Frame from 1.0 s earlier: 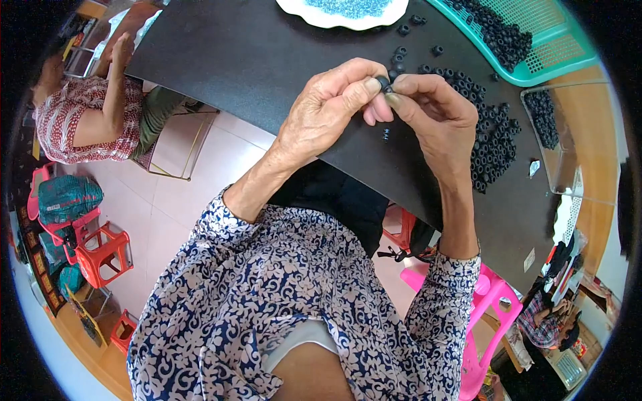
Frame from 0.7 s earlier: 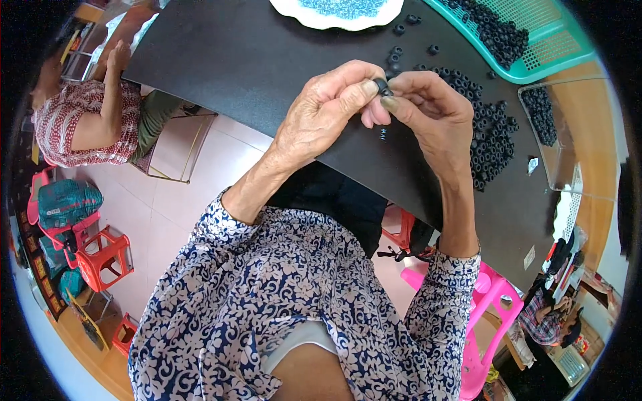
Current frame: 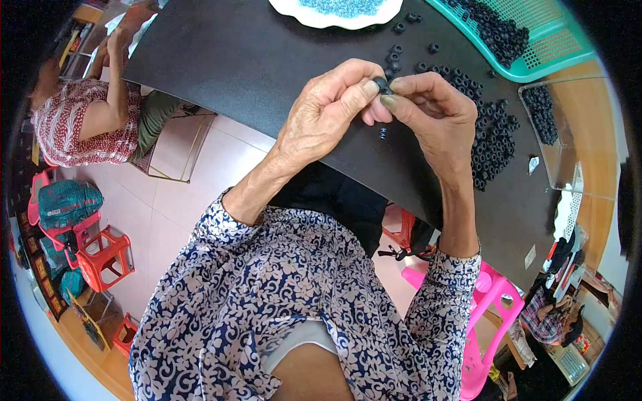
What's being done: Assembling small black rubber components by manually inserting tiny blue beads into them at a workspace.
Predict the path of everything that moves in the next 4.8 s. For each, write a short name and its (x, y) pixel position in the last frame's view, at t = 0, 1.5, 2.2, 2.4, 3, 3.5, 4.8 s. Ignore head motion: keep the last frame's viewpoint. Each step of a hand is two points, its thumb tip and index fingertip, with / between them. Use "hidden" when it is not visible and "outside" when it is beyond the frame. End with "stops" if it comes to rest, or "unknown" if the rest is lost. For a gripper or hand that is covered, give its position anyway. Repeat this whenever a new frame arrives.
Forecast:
small black rubber ring: (418, 19) (418, 19) (418, 19) (418, 19) (408, 15) hidden (441, 64)
left hand: (377, 85)/(386, 84) (373, 84)/(388, 88) (366, 101)/(376, 99) (344, 81)/(364, 81) (342, 86)/(361, 88) (355, 73)/(374, 76) (365, 81)/(379, 82)
right hand: (389, 103)/(393, 87) (385, 107)/(396, 79) (532, 108)/(531, 104) (526, 90)/(523, 88) (417, 21)/(415, 11) (444, 57)/(443, 53) (445, 72)/(443, 54)

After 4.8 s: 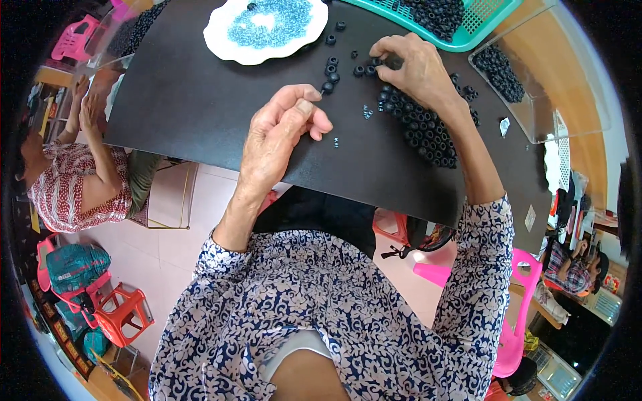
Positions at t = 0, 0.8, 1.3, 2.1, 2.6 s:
small black rubber ring: (376, 62) (331, 98) (325, 101) (320, 103) (301, 95)
left hand: (307, 102)/(321, 98) (322, 98)/(333, 98) (312, 95)/(331, 101) (316, 103)/(330, 102) (292, 95)/(306, 88)
right hand: (387, 67)/(380, 51) (348, 105)/(337, 85) (341, 109)/(329, 90) (393, 80)/(385, 65) (389, 80)/(386, 71)

